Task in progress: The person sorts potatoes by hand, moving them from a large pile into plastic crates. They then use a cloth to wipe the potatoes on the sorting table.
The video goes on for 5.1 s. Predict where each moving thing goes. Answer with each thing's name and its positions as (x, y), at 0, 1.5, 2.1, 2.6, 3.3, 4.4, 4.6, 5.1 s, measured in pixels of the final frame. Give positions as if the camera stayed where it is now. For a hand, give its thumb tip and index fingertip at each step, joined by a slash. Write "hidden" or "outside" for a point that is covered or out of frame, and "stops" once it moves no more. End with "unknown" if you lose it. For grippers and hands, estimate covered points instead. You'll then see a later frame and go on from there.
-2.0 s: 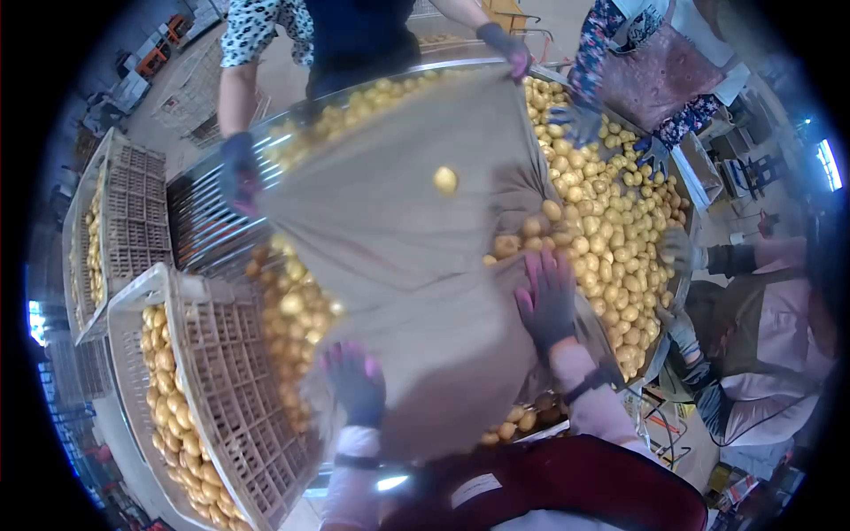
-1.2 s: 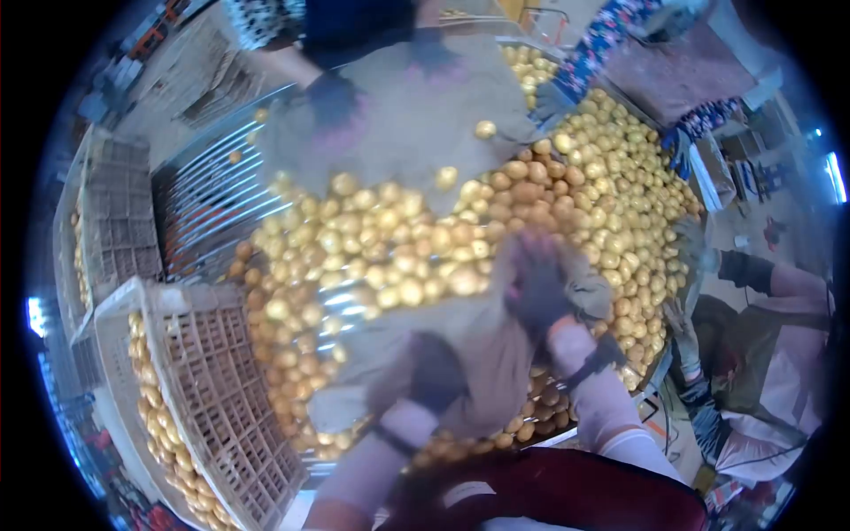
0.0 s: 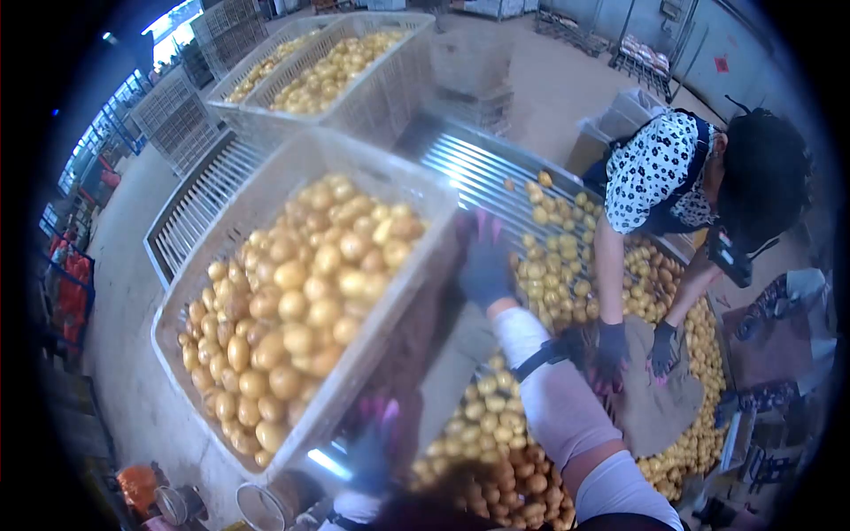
grey-brown wiping cloth: (432, 358) (605, 468) (638, 420) (642, 402) (514, 508) (578, 470) (578, 463) (497, 460)
left hand: (392, 428)/(378, 405) (564, 490)/(580, 473) (598, 437)/(610, 420) (617, 424)/(620, 410) (450, 491)/(459, 468) (423, 466)/(420, 446) (523, 491)/(529, 458) (491, 498)/(492, 460)
right hand: (463, 259)/(466, 230) (597, 499)/(617, 486) (633, 448)/(641, 441) (658, 406)/(669, 395) (534, 524)/(558, 502) (578, 512)/(587, 500) (584, 515)/(592, 506) (527, 530)/(545, 511)

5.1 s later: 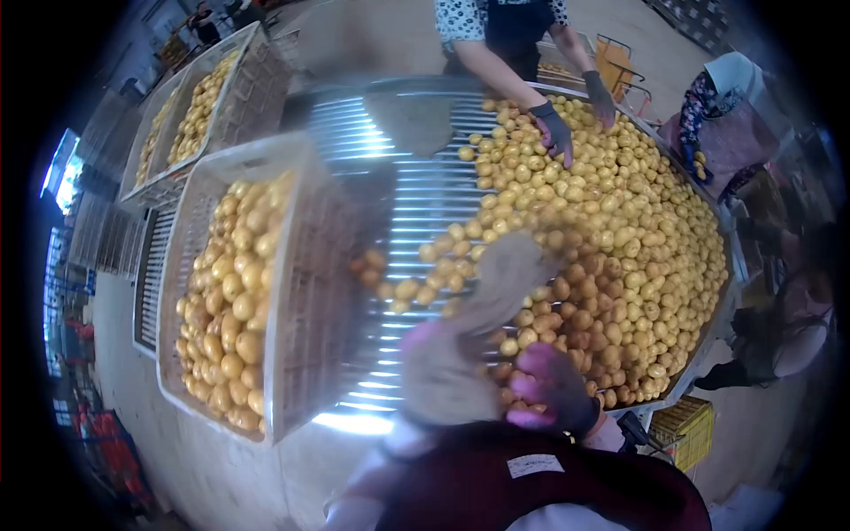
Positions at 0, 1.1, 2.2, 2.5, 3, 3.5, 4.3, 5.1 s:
grey-brown wiping cloth: (462, 339) (560, 257) (535, 281) (552, 304) stops
handful of small potatoes: hidden hidden (667, 250) (649, 248) (614, 244) (616, 419) outside hidden
left hand: (478, 381)/(458, 341) (567, 270)/(564, 245) (559, 335)/(569, 318) (556, 228)/(554, 221) (548, 245)/(542, 223) (618, 358)/(626, 333) (562, 399)/(584, 374) (498, 325)/(504, 290)
right hand: (522, 397)/(523, 367) (596, 332)/(615, 319) (658, 248)/(667, 237) (604, 200)/(599, 190) (609, 252)/(612, 241) (640, 410)/(631, 394) outside/(582, 524) (631, 269)/(652, 250)

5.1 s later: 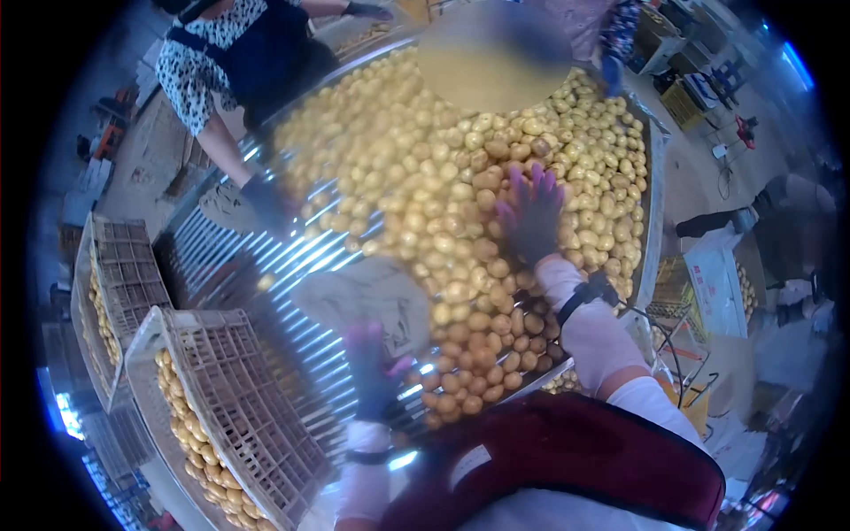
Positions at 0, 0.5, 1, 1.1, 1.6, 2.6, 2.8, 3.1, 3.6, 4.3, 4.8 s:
grey-brown wiping cloth: (365, 299) (343, 248) (336, 255) stops
left hand: (393, 352)/(370, 324) (328, 267)/(311, 257) (410, 365)/(394, 341) (409, 362)/(395, 341) (422, 354)/(421, 336) (427, 432)/(414, 402) (470, 385)/(471, 363) (483, 339)/(475, 314) (400, 335)/(367, 322) (375, 401)/(366, 383) (359, 449)/(349, 428)
right hand: (497, 211)/(508, 177) (468, 231)/(459, 212) (431, 283)/(434, 279) (436, 285)/(435, 280) (468, 313)/(456, 301) (510, 394)/(520, 370) (474, 328)/(471, 301) (480, 231)/(480, 201) (424, 264)/(416, 249) (491, 303)/(475, 283) (612, 377)/(605, 371)

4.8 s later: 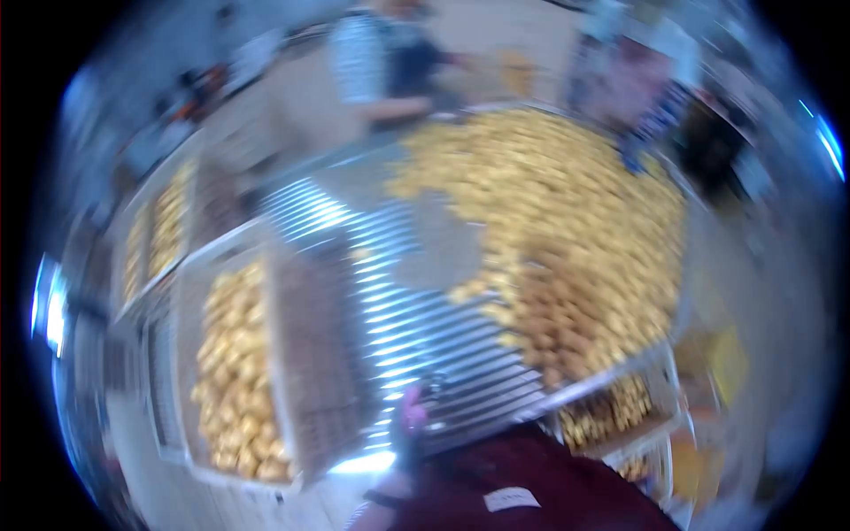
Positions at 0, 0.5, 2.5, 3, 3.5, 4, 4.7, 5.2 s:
grey-brown wiping cloth: (437, 247) (437, 247) (437, 247) (437, 247) (437, 247) (599, 270) (617, 269) (617, 269)
white plastic crate: (268, 356) (268, 356) hidden hidden (336, 264) (389, 216) (355, 235) (416, 213)
left hand: (420, 408)/(413, 389) (262, 522)/(253, 512) unknown
right hand: (647, 399)/(641, 395) (304, 340)/(317, 305) unknown

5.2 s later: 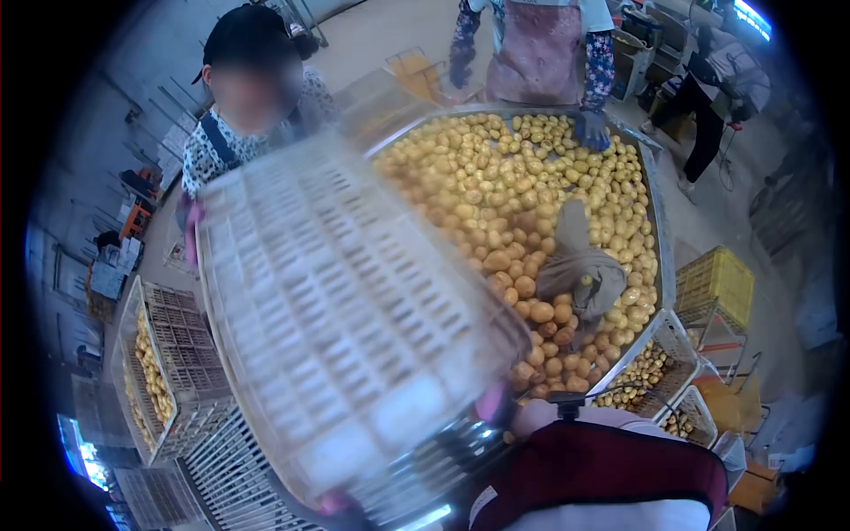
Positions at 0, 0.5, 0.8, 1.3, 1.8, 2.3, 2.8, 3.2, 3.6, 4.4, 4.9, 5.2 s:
grey-brown wiping cloth: (580, 271) (580, 271) (580, 271) (575, 280) (398, 430) (468, 422) (467, 422) (492, 397) (433, 448) (425, 311) stops
white plastic crate: (348, 319) (342, 304) (345, 126) stops
left hand: (343, 479)/(275, 448) (369, 467)/(284, 453) (365, 468)/(302, 455) (406, 457)/(360, 442) (368, 456)/(384, 424) (394, 489)/(393, 487) (422, 462)/(409, 452) (420, 451)/(413, 444) (331, 514)/(318, 511) (382, 303)/(363, 282) (411, 341)/(395, 315) (395, 311)/(374, 292)
right hand: (506, 424)/(520, 420) (421, 402)/(415, 385) (435, 372)/(419, 366) (590, 239)/(591, 243) (437, 407)/(425, 384) (374, 374)/(374, 361) (526, 374)/(546, 357) (565, 375)/(567, 353) (544, 336)/(546, 319) (439, 217)/(439, 201) (439, 292)/(430, 265) (387, 261)/(375, 239)

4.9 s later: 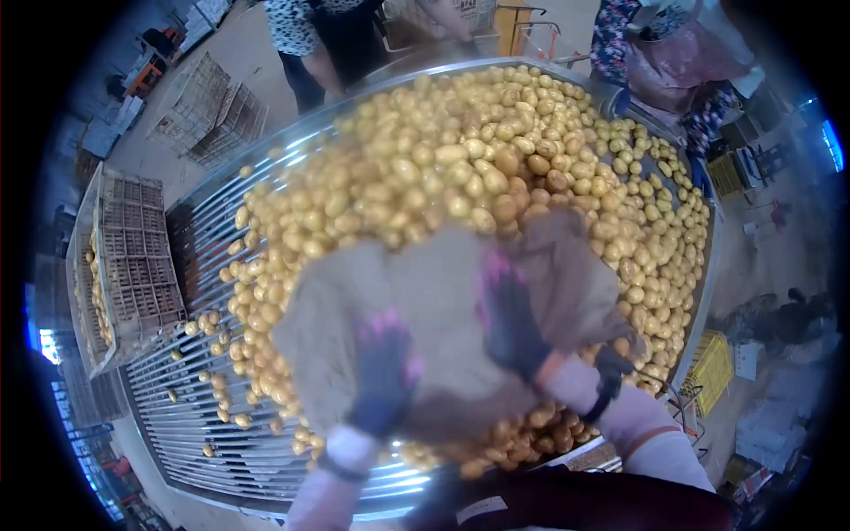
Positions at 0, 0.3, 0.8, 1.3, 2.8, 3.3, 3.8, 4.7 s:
grey-brown wiping cloth: (445, 325) (438, 315) (422, 345) (424, 360) (436, 361) (502, 416) (512, 351) (454, 376)
left hand: (413, 351)/(403, 312) (401, 300)/(382, 266) (403, 354)/(384, 323) (422, 416)/(389, 378) (330, 400)/(325, 394) (454, 476)/(453, 462) (529, 334)/(529, 301) (446, 425)/(427, 395)
right hand: (473, 310)/(476, 272) (419, 242)/(412, 207) (408, 313)/(396, 277) (425, 389)/(414, 355) (573, 278)/(563, 267) (630, 391)/(628, 370) (587, 282)/(607, 249) (469, 385)/(466, 360)

